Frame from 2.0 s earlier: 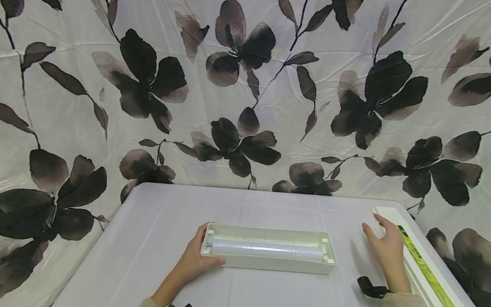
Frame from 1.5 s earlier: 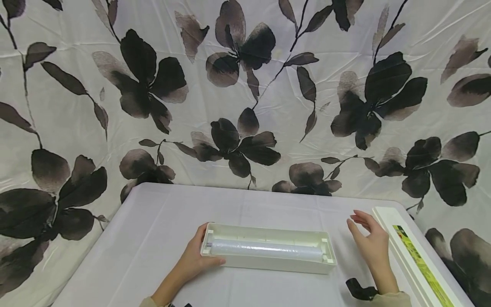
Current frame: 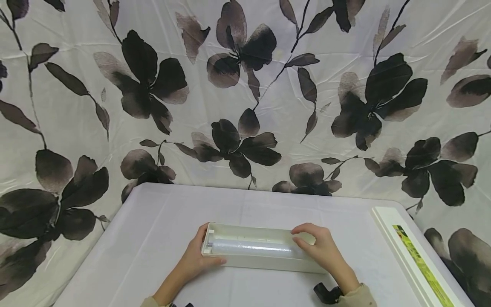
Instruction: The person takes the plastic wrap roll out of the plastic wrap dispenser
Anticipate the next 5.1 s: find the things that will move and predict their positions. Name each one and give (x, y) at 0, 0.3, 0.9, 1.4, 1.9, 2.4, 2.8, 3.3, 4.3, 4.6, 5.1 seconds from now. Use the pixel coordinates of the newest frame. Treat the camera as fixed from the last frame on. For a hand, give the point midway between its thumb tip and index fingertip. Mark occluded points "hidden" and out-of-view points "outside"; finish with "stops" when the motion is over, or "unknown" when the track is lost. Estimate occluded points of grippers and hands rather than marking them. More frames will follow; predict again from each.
right hand: (284, 234) (279, 237) (272, 245) stops

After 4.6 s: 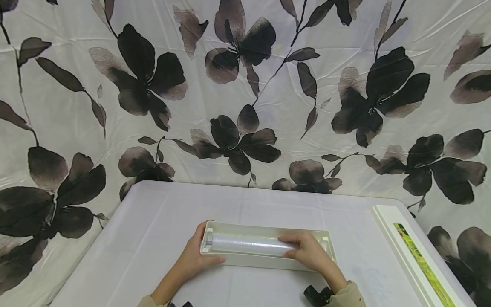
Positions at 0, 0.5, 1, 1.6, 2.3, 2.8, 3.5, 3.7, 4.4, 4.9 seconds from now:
clear plastic wrap roll: (266, 246) (266, 246) (266, 244) (267, 242) (267, 239) (268, 236) (270, 233) (270, 231) (276, 224) (281, 218)
right hand: (274, 245) (274, 244) (274, 243) (275, 240) (275, 239) (276, 237) (279, 235) (281, 234) (289, 228) (294, 225)

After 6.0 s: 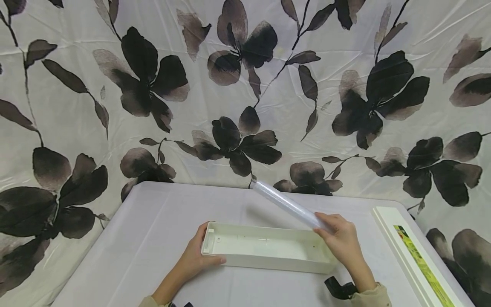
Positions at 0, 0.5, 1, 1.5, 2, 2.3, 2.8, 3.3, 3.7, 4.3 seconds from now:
clear plastic wrap roll: (297, 210) (307, 206) (316, 204) (325, 207) (335, 212) (340, 213) (347, 215) (358, 222) (365, 229) (368, 242)
right hand: (308, 221) (314, 219) (320, 217) (329, 220) (339, 226) (343, 226) (348, 229) (358, 237) (365, 244) (367, 255)

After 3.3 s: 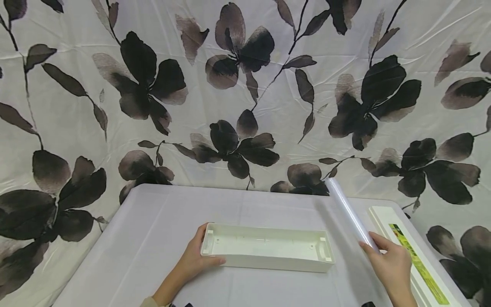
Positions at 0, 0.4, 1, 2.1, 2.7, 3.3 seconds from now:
clear plastic wrap roll: (356, 222) (363, 229) (366, 241) (370, 252) (369, 253) hidden
right hand: (356, 237) (364, 244) (366, 255) (369, 265) (367, 266) unknown

